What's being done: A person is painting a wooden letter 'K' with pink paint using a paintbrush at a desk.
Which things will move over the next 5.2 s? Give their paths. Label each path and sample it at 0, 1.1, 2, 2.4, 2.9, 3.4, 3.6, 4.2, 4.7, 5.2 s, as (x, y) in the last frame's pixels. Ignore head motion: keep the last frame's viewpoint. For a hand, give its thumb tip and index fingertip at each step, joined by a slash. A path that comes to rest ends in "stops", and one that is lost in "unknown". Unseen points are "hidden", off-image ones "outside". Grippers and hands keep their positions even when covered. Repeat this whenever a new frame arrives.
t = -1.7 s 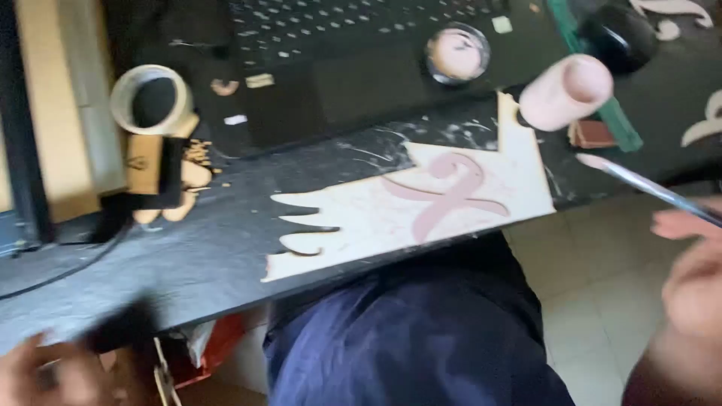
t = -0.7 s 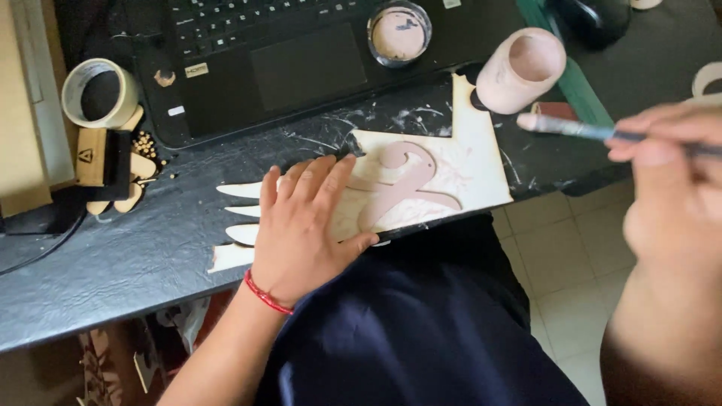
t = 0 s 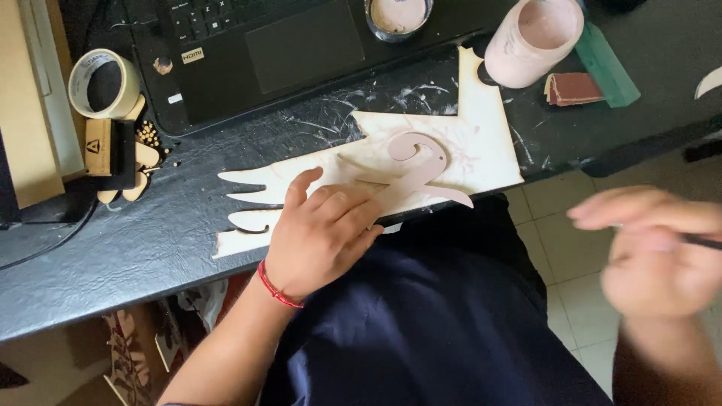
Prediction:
paintbrush with black handle: (690, 238) hidden outside outside outside outside (671, 59) (520, 132) (493, 134) (514, 137)
wooden script letter being painted pink: (408, 182) (382, 161) (359, 216) (345, 240) (342, 260) (364, 222) (383, 202) (417, 163) (423, 157) (426, 155)
left hand: (381, 226)/(380, 205) (345, 171)/(330, 142) (354, 206)/(344, 151) (318, 197)/(332, 177) (308, 213)/(322, 199) (345, 189)/(344, 150) (368, 224)/(352, 152) (361, 230)/(338, 145) stops

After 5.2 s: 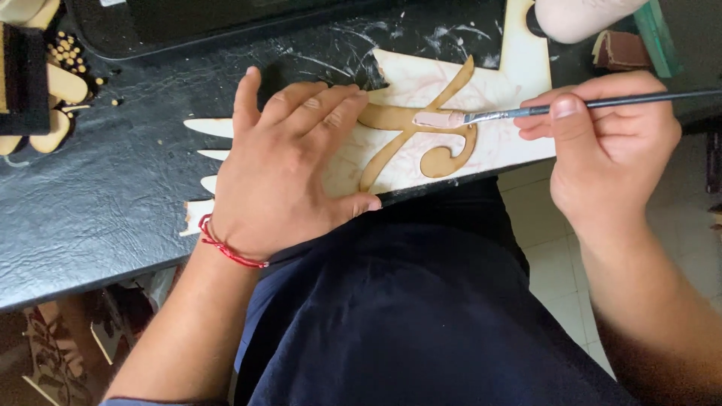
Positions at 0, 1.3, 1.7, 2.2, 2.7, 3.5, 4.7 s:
paintbrush with black handle: (587, 105) (617, 82) (611, 76) (616, 75) (640, 91) (634, 120) (601, 186)
right hand: (561, 89)/(564, 99) (538, 81)/(548, 86) (527, 80)/(531, 85) (531, 82)/(534, 86) (562, 88)/(571, 96) (575, 110)/(588, 118) (525, 155)/(539, 161)

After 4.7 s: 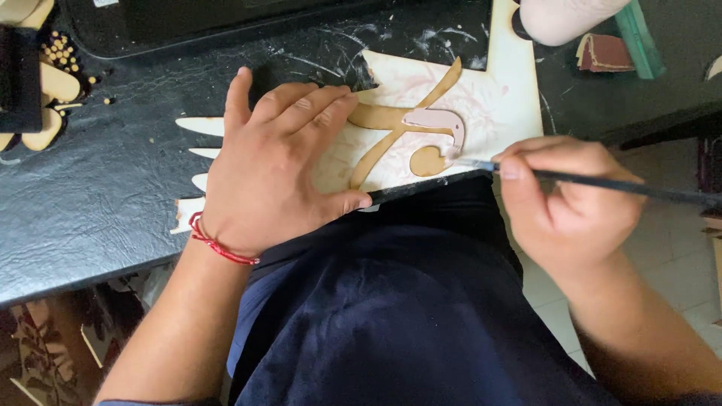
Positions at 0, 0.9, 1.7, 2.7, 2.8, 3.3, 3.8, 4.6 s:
paintbrush with black handle: (584, 180) (556, 140) (565, 141) (556, 145) (557, 139) (583, 131) (582, 124) (543, 78)
right hand: (511, 151)/(524, 157) (515, 133)/(523, 133) (501, 142)/(516, 140) (480, 149)/(490, 147) (493, 143)/(501, 142) (526, 137)/(540, 131) (517, 138)/(529, 130) (497, 93)/(512, 96)

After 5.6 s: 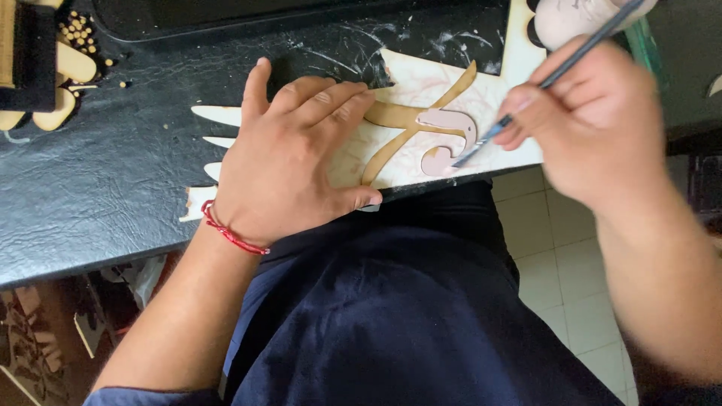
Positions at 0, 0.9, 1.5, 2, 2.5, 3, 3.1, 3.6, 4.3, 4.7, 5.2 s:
paintbrush with black handle: (551, 79) (530, 78) (572, 75) (593, 86) (634, 75) (552, 64) (524, 45) (489, 27) (466, 22) (539, 39) (508, 27)
left hand: (383, 201)/(372, 94) (382, 200)/(371, 93) (382, 200)/(370, 93) (385, 200)/(369, 94) (384, 201)/(371, 96) (379, 202)/(371, 96) (379, 202)/(370, 96) (383, 206)/(363, 77) (380, 212)/(349, 56) stops
right hand: (510, 86)/(526, 96) (484, 92)/(495, 99) (520, 74)/(539, 91) (520, 102)/(532, 115) (561, 80)/(579, 99) (482, 93)/(486, 86) (459, 89)/(465, 81) (427, 72)/(431, 74) (409, 54)/(414, 53) (458, 66)/(464, 68) (440, 67)/(444, 64)

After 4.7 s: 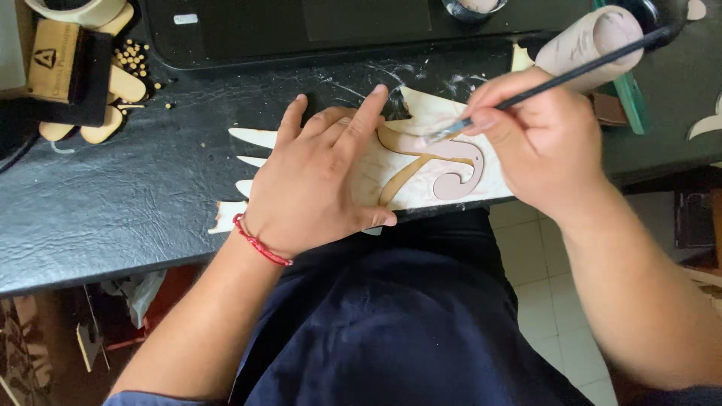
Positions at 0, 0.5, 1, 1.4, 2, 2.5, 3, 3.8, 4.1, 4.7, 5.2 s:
paintbrush with black handle: (544, 87) (517, 76) (511, 71) (537, 74) (489, 71) (512, 98) (482, 101) (582, 102) (592, 131) (581, 123) (581, 136)
right hand: (473, 105)/(478, 107) (457, 105)/(461, 103) (459, 101)/(460, 101) (479, 98)/(486, 99) (446, 103)/(448, 103) (458, 127)/(466, 126) (448, 117)/(453, 116) (516, 97)/(518, 110) (523, 140)/(544, 133) (514, 137)/(528, 135) (515, 147)/(528, 148)

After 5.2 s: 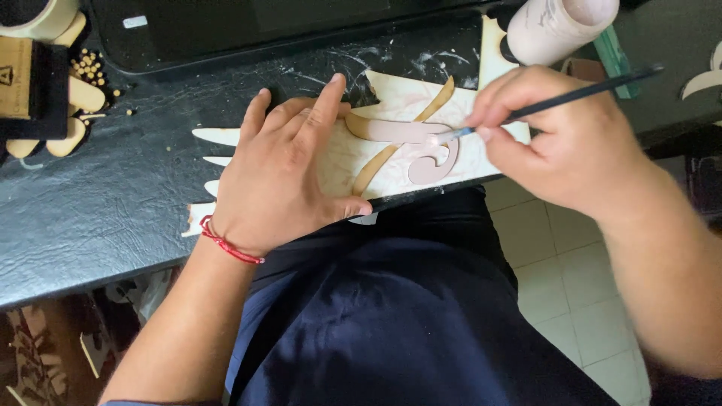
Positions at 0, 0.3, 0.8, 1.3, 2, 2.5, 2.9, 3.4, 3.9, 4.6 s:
paintbrush with black handle: (547, 104) (548, 98) (539, 115) (554, 101) (590, 141) (554, 193) (516, 146) (519, 162) (559, 152) (564, 74)
right hand: (483, 122)/(494, 122) (477, 112)/(489, 118) (478, 127)/(487, 127) (487, 121)/(499, 120) (529, 132)/(550, 141) (474, 176)/(488, 179) (450, 137)/(459, 145) (441, 150)/(452, 156) (517, 143)/(528, 142) (503, 73)/(517, 81)

